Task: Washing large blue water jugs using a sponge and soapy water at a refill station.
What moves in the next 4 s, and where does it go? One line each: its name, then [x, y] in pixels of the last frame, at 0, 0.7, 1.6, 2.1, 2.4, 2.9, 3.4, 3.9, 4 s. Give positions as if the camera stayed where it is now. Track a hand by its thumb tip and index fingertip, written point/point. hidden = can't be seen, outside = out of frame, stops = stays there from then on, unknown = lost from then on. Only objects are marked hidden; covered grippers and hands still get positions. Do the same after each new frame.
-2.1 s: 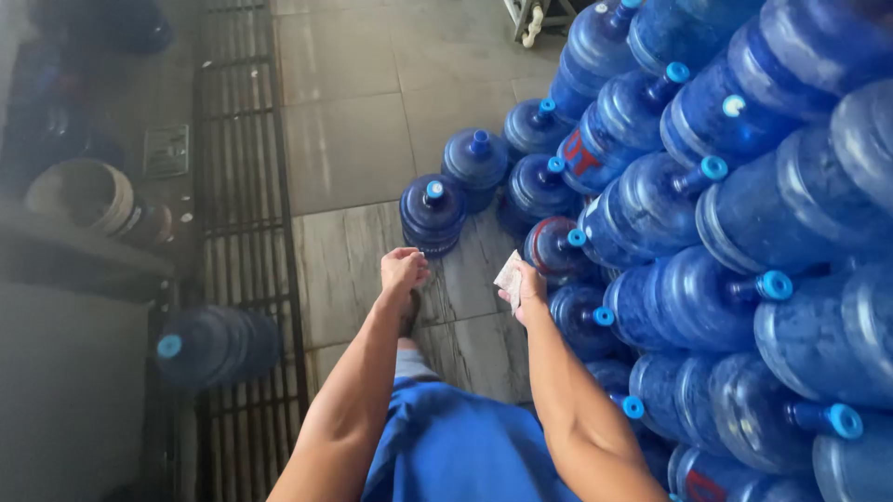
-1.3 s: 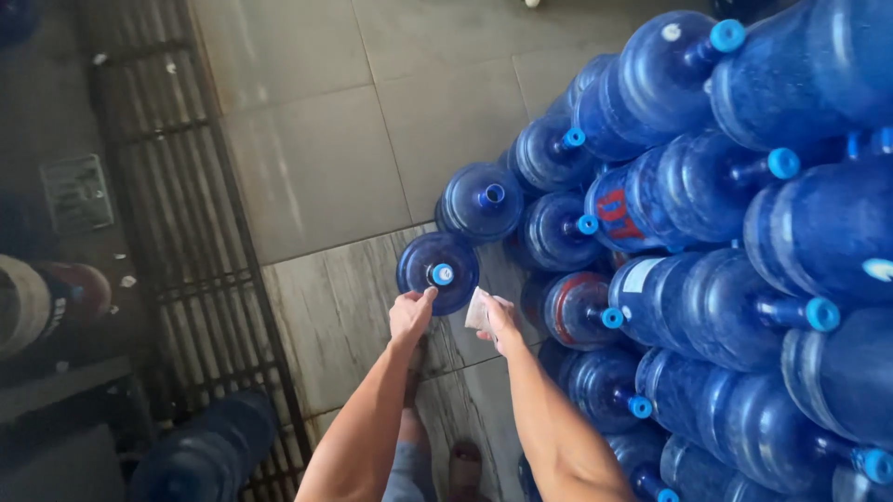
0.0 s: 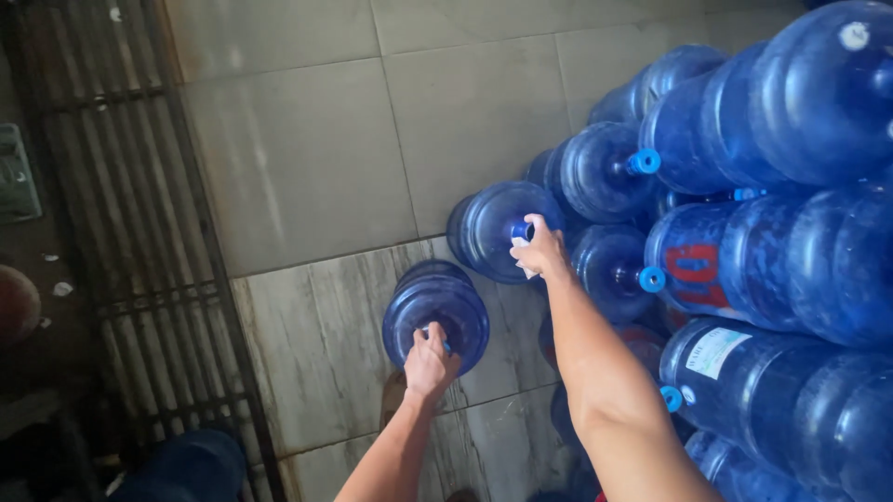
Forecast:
dark blue water jug with cap and white lettering: [435, 321] [387, 369] outside outside outside outside outside hidden hidden
lighter blue water jug without cap: [505, 231] [502, 317] outside outside hidden hidden hidden hidden hidden
thin pale scouring sponge: [525, 255] [508, 333] outside outside outside outside hidden hidden hidden
left hand: [455, 357]/[442, 339] [400, 390]/[389, 368] outside outside outside outside unknown
right hand: [513, 252]/[528, 220] [507, 323]/[499, 306] outside outside outside outside unknown

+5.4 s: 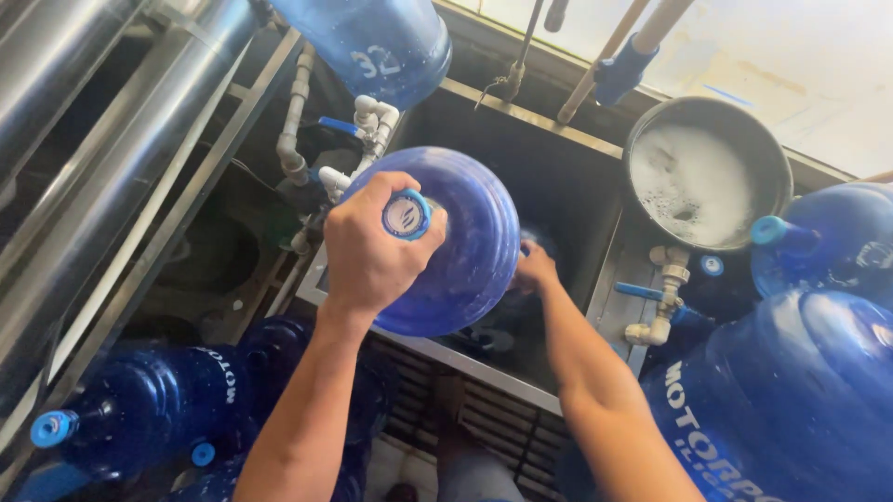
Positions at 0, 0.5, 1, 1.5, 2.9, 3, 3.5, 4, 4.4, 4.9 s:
dark blue water jug with cap and white lettering: [426, 241] [444, 218] [454, 222] [443, 241] [315, 307] [315, 309] [301, 318] [321, 280] [306, 297] [314, 281]
thin pale scouring sponge: hidden [527, 223] [656, 177] [670, 179] [419, 295] [370, 290] hidden hidden hidden hidden
left hand: [442, 214]/[417, 192] [450, 198]/[435, 177] [453, 198]/[453, 186] [424, 208]/[419, 198] [160, 293]/[127, 300] [177, 286]/[141, 293] [212, 299]/[158, 285] [184, 243]/[133, 248] [252, 241]/[215, 228] [200, 237]/[157, 222]
right hand: [507, 253]/[510, 246] [529, 226]/[527, 219] [644, 182]/[644, 163] [688, 158]/[686, 147] [407, 290]/[426, 269] [364, 289]/[367, 264] [378, 214]/[354, 189] [401, 263]/[413, 222] [297, 201]/[271, 179] [437, 231]/[435, 214]

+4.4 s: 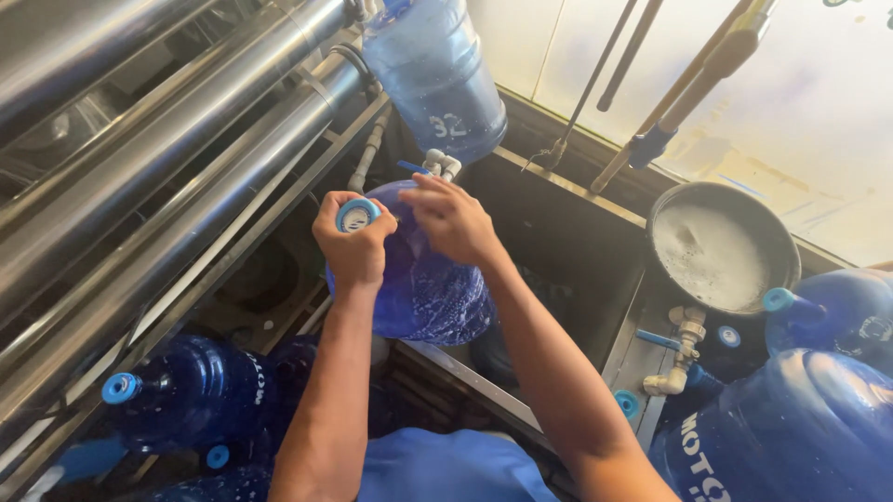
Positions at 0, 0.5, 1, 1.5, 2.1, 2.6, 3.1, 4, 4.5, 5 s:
dark blue water jug with cap and white lettering: [413, 268] [417, 261] [426, 262] [410, 268] [409, 265] [403, 261] [424, 266] [425, 287] [404, 274] [415, 271]
left hand: [392, 221]/[375, 206] [358, 213]/[339, 196] [372, 208]/[355, 191] [328, 218]/[310, 201] [333, 214]/[305, 202] [321, 227]/[291, 206] [373, 239]/[349, 224] [373, 263]/[343, 246] [321, 253]/[294, 236] [330, 238]/[301, 235]
right hand: [414, 210]/[401, 193] [488, 272]/[489, 259] [397, 243]/[392, 209] [501, 265]/[501, 254] [390, 255]/[405, 206] [490, 244]/[486, 237] [397, 253]/[400, 210] [392, 273]/[383, 244] [478, 250]/[467, 234] [418, 286]/[441, 248]

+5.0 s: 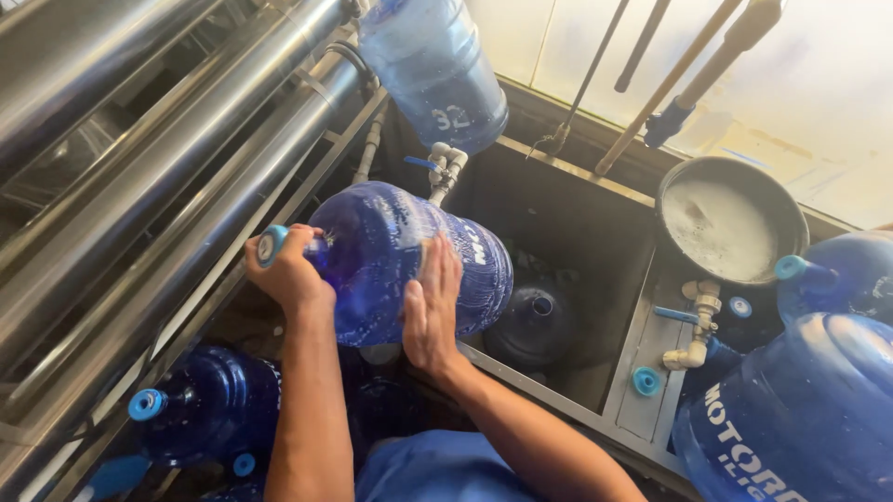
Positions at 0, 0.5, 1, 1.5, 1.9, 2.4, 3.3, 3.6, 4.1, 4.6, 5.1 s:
dark blue water jug with cap and white lettering: [405, 265] [403, 260] [400, 263] [386, 265] [395, 260] [381, 265] [372, 265] [381, 266] [371, 259] [363, 258] [381, 259]
thin pale scouring sponge: hidden hidden hidden hidden [414, 241] hidden hidden [464, 275] hidden hidden hidden
left hand: [311, 237]/[279, 237] [390, 245]/[367, 224] [400, 253]/[391, 230] [312, 254]/[287, 228] [301, 239]/[275, 222] [265, 232]/[233, 234] [288, 260]/[254, 236] [263, 230]/[230, 239] [295, 241]/[259, 224] [246, 237]/[206, 234] [329, 239]/[298, 219]
right hand: [409, 282]/[430, 240] [442, 201]/[422, 178] [418, 241]/[407, 208] [495, 250]/[497, 235] [392, 258]/[404, 212] [483, 272]/[497, 253] [432, 208]/[425, 202] [435, 286]/[468, 257] [370, 205]/[355, 179] [449, 267]/[474, 246] [360, 269]/[335, 240]

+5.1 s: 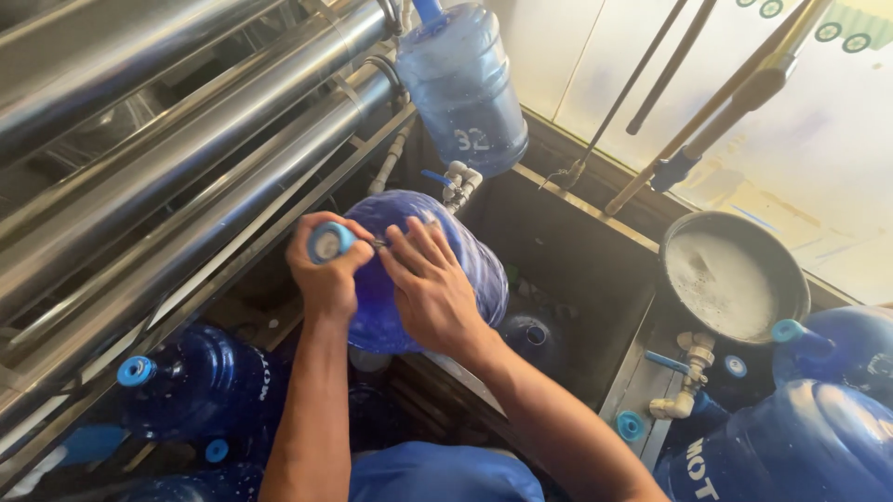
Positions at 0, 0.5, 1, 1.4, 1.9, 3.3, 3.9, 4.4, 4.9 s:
dark blue water jug with cap and white lettering: [416, 275] [406, 284] [399, 275] [426, 279] [394, 283] [397, 275] [384, 279] stops
left hand: [370, 249]/[347, 226] [372, 289]/[354, 253] [294, 231]/[262, 228] [388, 247]/[363, 226] [316, 257]/[286, 238] [284, 224]/[254, 224] [280, 249]/[260, 239] [265, 227]/[256, 231] [262, 225]/[247, 212]
right hand: [396, 281]/[378, 250] [430, 204]/[414, 191] [430, 292]/[438, 258] [399, 254]/[381, 230] [473, 261]/[468, 245] [445, 321]/[478, 294] [456, 237]/[451, 229] [459, 323]/[480, 294] [489, 294]/[493, 286]

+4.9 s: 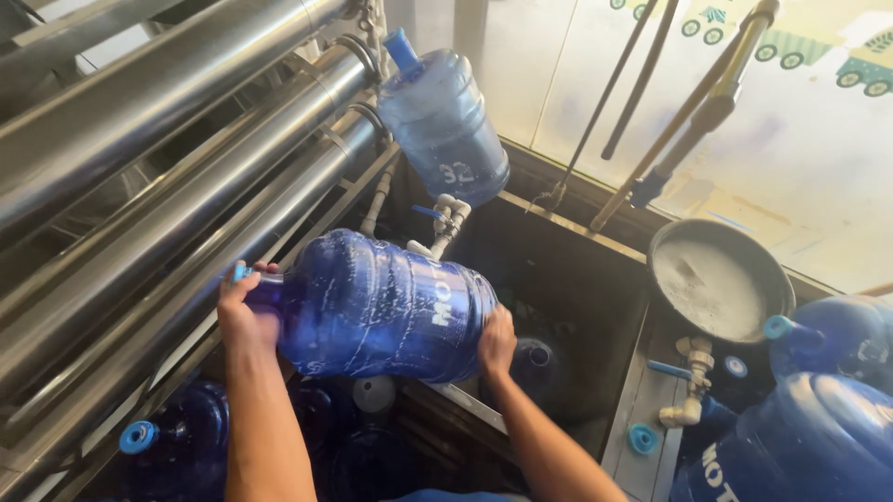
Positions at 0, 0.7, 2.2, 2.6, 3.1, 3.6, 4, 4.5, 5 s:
dark blue water jug with cap and white lettering: [381, 307] [381, 304] [393, 303] [380, 305] [388, 294] [385, 312] [403, 323] [387, 327] [401, 337]
left hand: [261, 274]/[246, 263] [270, 288]/[255, 268] [346, 310]/[326, 278] [271, 265]/[245, 280] [299, 282]/[272, 260] [265, 264]/[261, 272] [283, 324]/[271, 290] [264, 283]/[263, 289] [270, 338]/[267, 318]
right hand: [493, 317]/[495, 308] [487, 284]/[493, 285] [391, 247]/[381, 224] [467, 309]/[483, 287] [438, 250]/[423, 238] [494, 341]/[498, 327] [501, 278]/[498, 297] [499, 353]/[490, 356] [493, 270]/[490, 291]

